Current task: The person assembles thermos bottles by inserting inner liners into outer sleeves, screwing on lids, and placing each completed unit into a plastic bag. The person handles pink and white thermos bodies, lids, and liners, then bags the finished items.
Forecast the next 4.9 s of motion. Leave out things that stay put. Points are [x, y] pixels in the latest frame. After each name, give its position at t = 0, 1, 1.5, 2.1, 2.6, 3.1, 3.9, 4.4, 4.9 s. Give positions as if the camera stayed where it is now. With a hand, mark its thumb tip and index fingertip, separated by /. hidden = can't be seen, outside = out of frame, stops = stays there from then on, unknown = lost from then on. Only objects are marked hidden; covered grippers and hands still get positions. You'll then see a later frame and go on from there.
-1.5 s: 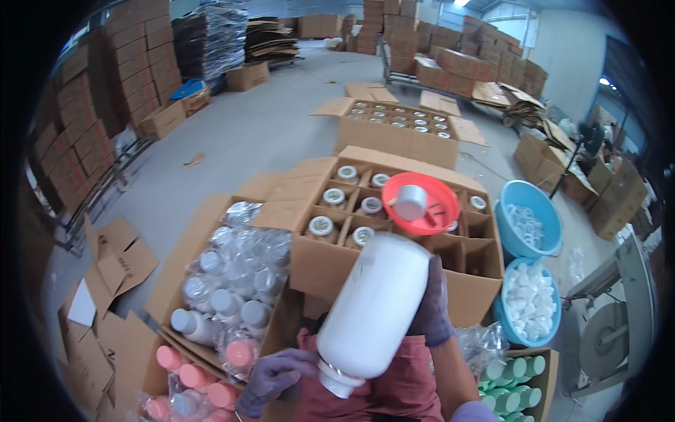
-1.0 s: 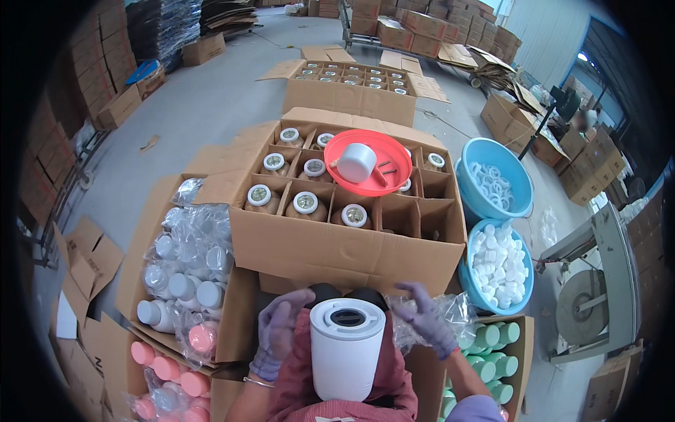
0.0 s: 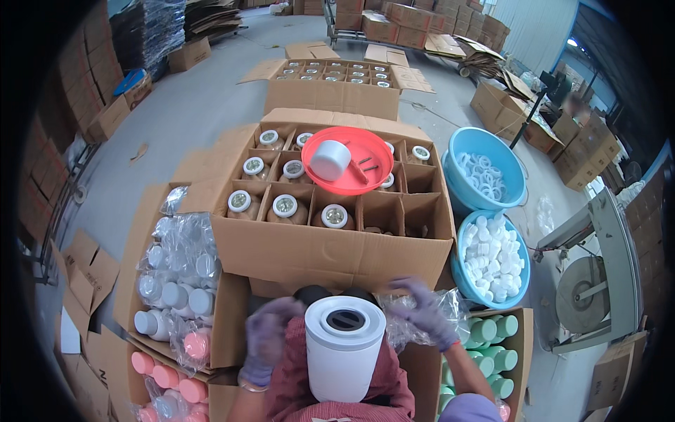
white thermos body: [344, 359] [344, 359] [344, 359] [344, 359] [341, 357] [335, 362] [339, 382] [369, 365] [375, 335]
white thermos base cap with black center: [345, 321] [335, 243] [346, 248] [307, 199] [275, 316] [324, 307] [345, 342] [401, 333] [432, 324]
silver glass liner: [420, 155] [419, 155] [422, 157] [383, 204] [337, 309] [336, 328] hidden hidden hidden
left hand: [263, 321]/[290, 298] [323, 241]/[322, 239] [330, 242]/[335, 232] [358, 234]/[350, 197] [295, 317]/[312, 302] [300, 318]/[304, 297] [338, 324]/[343, 306] [332, 355]/[338, 342] [346, 342]/[359, 329]
right hand: [385, 316]/[387, 287] [411, 162]/[417, 151] [414, 157]/[432, 137] [359, 281]/[361, 240] [348, 319]/[337, 279] [357, 283]/[351, 277] [370, 380]/[352, 356] [403, 333]/[389, 306] [423, 295]/[402, 294]

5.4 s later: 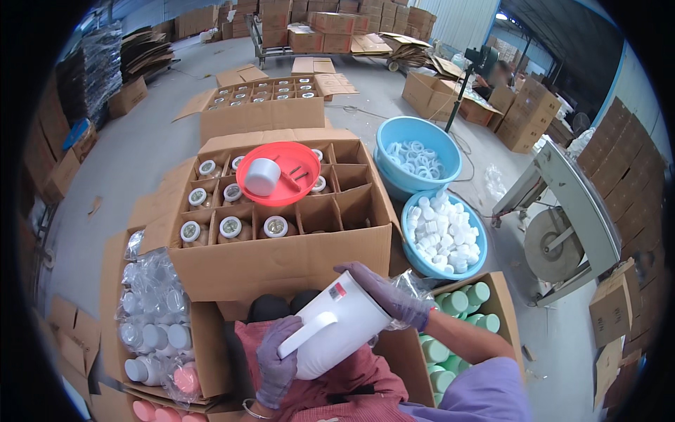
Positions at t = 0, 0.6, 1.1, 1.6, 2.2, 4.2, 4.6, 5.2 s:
white thermos body: [332, 327] [308, 383] [260, 351] [252, 337] [254, 325] [309, 361] [293, 339] [297, 359]
white thermos base cap with black center: [368, 294] [321, 340] [219, 312] hidden hidden hidden hidden hidden
gray-white cup lid: [262, 176] [262, 176] [262, 176] [262, 176] [262, 176] [307, 313] [299, 311] [276, 314]
clear plastic bag: hidden hidden hidden hidden hidden [121, 329] [135, 334] [121, 315]
left hand: [298, 341]/[298, 324] [298, 400]/[289, 374] [218, 356]/[232, 356] [224, 363]/[238, 352] [233, 356]/[253, 344] [221, 341]/[216, 328] [148, 336]/[146, 337] [124, 309]/[101, 301]
right hand: [352, 286]/[339, 267] [307, 400]/[281, 377] [407, 256]/[408, 250] [439, 261]/[448, 252] [296, 304]/[297, 267] [305, 314]/[308, 290] [299, 304]/[288, 292] [252, 301]/[243, 290]

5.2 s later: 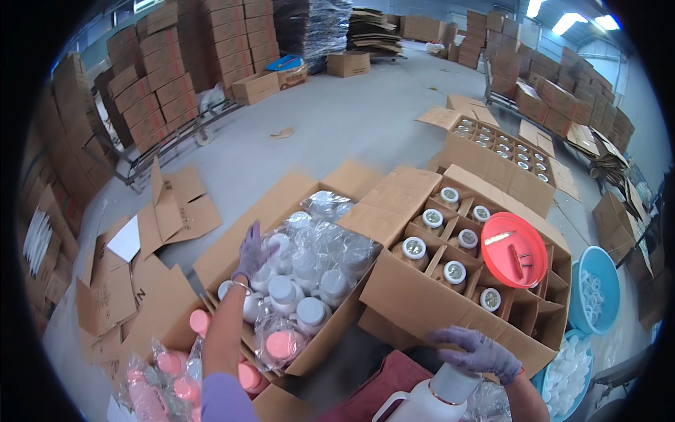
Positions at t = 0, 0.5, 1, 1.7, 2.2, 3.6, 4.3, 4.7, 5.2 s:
white thermos body: [427, 406] [427, 406] [427, 406] [427, 406] [427, 406] [186, 353] [189, 348] hidden hidden
gray-white cup lid: [457, 381] [452, 384] [452, 384] [452, 384] [452, 384] [228, 330] [186, 336] stops
clear plastic bag: [269, 251] [259, 226] [344, 103] [470, 299] [476, 286] [207, 347] [180, 337] stops
clear plastic bag: hidden hidden [381, 219] [499, 407] [515, 417] stops
pink thermos body: hidden hidden hidden hidden hidden hidden [220, 329] [218, 330] [308, 348]
pink cup lid: [200, 322] [200, 322] [200, 322] [200, 322] [200, 322] [200, 322] [200, 322] [204, 319] [229, 394]
left hand: [273, 245]/[253, 220] [229, 208]/[232, 206] [302, 109]/[312, 61] [451, 312]/[466, 279] [435, 322]/[434, 300] [203, 381]/[206, 371] [205, 317]/[196, 312] [212, 329]/[193, 306] [248, 405]/[214, 364]
right hand: [443, 355]/[434, 337] [482, 343]/[476, 333] [394, 256]/[398, 233] [524, 391]/[529, 377] [463, 339]/[469, 326] [332, 414]/[313, 402] [377, 408]/[370, 397] [370, 410]/[363, 397] [376, 335]/[363, 324]

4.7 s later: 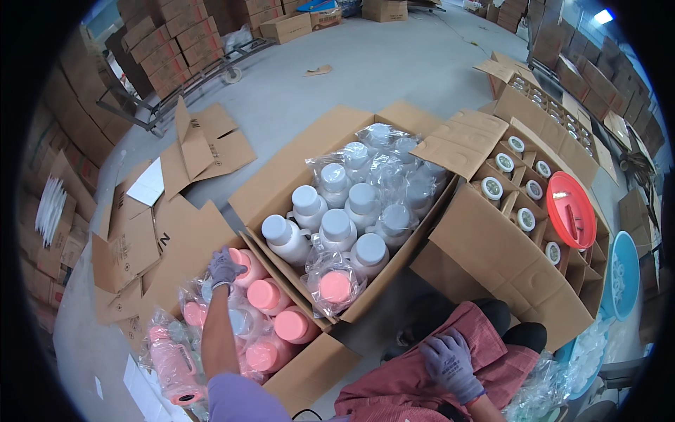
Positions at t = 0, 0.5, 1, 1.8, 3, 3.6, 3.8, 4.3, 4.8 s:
pink thermos body: [251, 274] [399, 289] [531, 356] [562, 358] [562, 358] [562, 358] [562, 358] [499, 377] [494, 378]
pink thermos base cap with black center: hidden [452, 237] [534, 313] [512, 336] [500, 252] [507, 229] [513, 225] [460, 299] [500, 322]
pink cup lid: [238, 262] [322, 359] [552, 229] [581, 207] stops
silver glass liner: [552, 253] [552, 253] [552, 253] [552, 253] [537, 246] [585, 247] [572, 261] [523, 336] [506, 347]
left hand: [244, 273]/[223, 249] [317, 369]/[277, 321] [530, 207]/[543, 226] [479, 303]/[497, 301] [494, 245]/[501, 237] [516, 243]/[533, 250] [537, 275]/[542, 257] [477, 324]/[483, 309] [502, 324]/[501, 306]
right hand: [427, 361]/[421, 347] [461, 274]/[440, 262] [529, 337]/[546, 326] [531, 352]/[538, 331] [523, 255]/[535, 236] [569, 256]/[591, 234] [546, 303]/[574, 272] [520, 347]/[526, 308] [536, 322]/[527, 317]

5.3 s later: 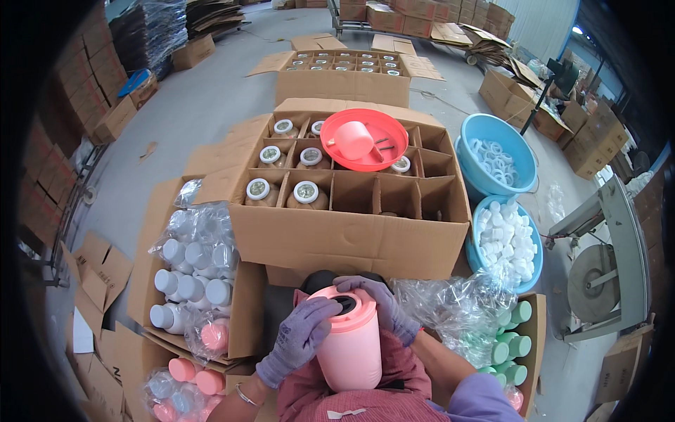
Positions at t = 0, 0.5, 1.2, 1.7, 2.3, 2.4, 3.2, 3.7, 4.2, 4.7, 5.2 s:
pink thermos body: [349, 353] [352, 355] [360, 357] [372, 357] [388, 326] [389, 338] [363, 349] [325, 338] [308, 292] [304, 289] [280, 263]
pink thermos base cap with black center: [342, 307] [348, 314] [353, 319] [394, 324] [445, 317] [433, 312] [371, 306] [300, 295] hidden hidden hidden
white stopper: hidden hidden hidden hidden hidden hidden hidden hidden hidden [383, 267] [342, 231]
left hand: [331, 323]/[336, 307] [323, 313]/[326, 297] [338, 332]/[327, 307] [364, 336]/[370, 315] [369, 345]/[383, 329] [359, 329]/[369, 317] [341, 338]/[338, 328] [287, 340]/[294, 342] [272, 324]/[289, 314] [286, 320]/[303, 313] [274, 295]/[286, 290]
right hand: [361, 286]/[343, 290] [352, 291]/[337, 298] [337, 295]/[321, 290] [400, 359]/[390, 323] [437, 278]/[413, 282] [435, 285]/[415, 280] [387, 308]/[378, 303] [454, 222]/[451, 221] [476, 223]/[480, 228] [383, 262]/[386, 238] [346, 216]/[338, 198]

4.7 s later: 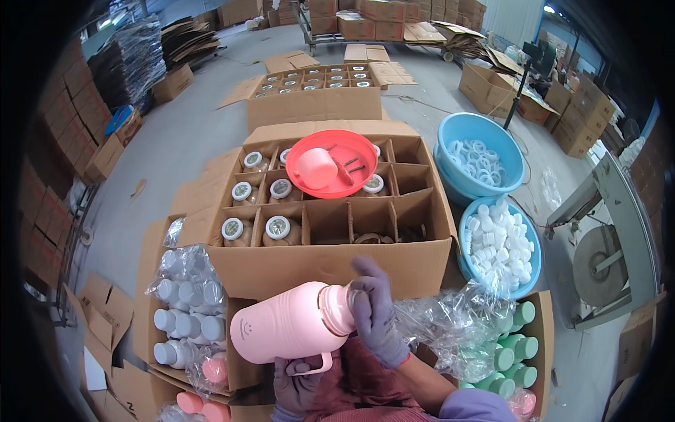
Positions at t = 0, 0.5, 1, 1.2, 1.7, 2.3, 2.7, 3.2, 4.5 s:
clear plastic bag: [464, 320] [464, 320] [464, 320] [464, 320] [464, 320] [464, 320] [464, 320] [453, 322] [347, 298]
pink thermos body: [287, 325] [262, 301] [245, 289] [252, 295] [338, 375] [358, 411] [352, 400] [344, 385] [344, 385]
pink cup lid: [316, 169] [316, 169] [304, 215] [313, 286] [341, 311] [354, 390] outside [330, 340] [330, 340]
white stopper: [353, 303] [309, 269] [297, 254] hidden hidden hidden hidden hidden hidden
left hand: [272, 356]/[288, 348] [259, 333]/[269, 328] [237, 326]/[244, 320] [250, 331]/[258, 327] [300, 378]/[319, 373] [333, 365]/[341, 354] [342, 371]/[351, 359] [273, 356]/[285, 349] [295, 363]/[297, 361]
right hand: [353, 298]/[354, 273] [311, 254]/[302, 236] [306, 236]/[295, 184] [311, 289]/[298, 246] [322, 300]/[320, 295] [356, 407]/[330, 392] outside/[313, 404] [461, 326]/[469, 314] [385, 329]/[388, 319]

